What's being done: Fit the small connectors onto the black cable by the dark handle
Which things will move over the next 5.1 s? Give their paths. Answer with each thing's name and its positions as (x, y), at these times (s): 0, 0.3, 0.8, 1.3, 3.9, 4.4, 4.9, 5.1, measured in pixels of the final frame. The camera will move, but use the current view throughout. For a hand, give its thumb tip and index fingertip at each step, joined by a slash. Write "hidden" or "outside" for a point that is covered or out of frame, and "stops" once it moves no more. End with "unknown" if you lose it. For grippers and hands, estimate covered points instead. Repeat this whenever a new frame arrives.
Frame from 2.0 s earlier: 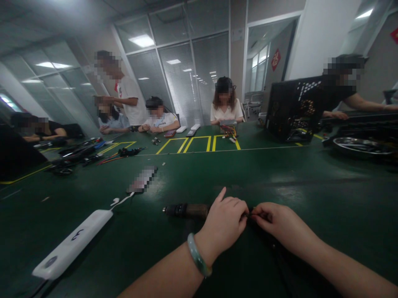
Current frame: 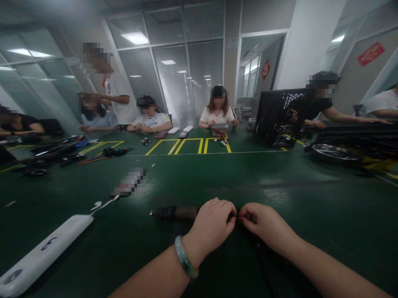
dark electric screwdriver with black cable: (192, 214) (192, 213) (192, 213) (191, 213) hidden hidden hidden (241, 269)
left hand: (234, 219)/(235, 216) (235, 218)/(234, 216) (233, 219)/(235, 217) (232, 219)/(239, 212) (244, 234)/(248, 215) unknown

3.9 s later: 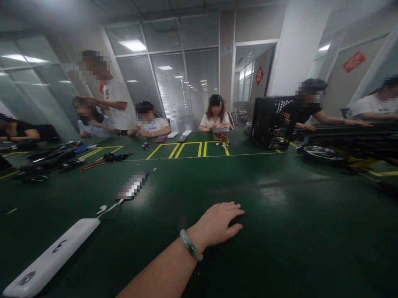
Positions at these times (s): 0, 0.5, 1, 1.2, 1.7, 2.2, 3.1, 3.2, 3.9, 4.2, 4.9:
dark electric screwdriver with black cable: hidden hidden hidden (242, 260) (222, 246) (216, 239) (194, 219) (194, 218) (196, 217) (198, 216) (199, 217)

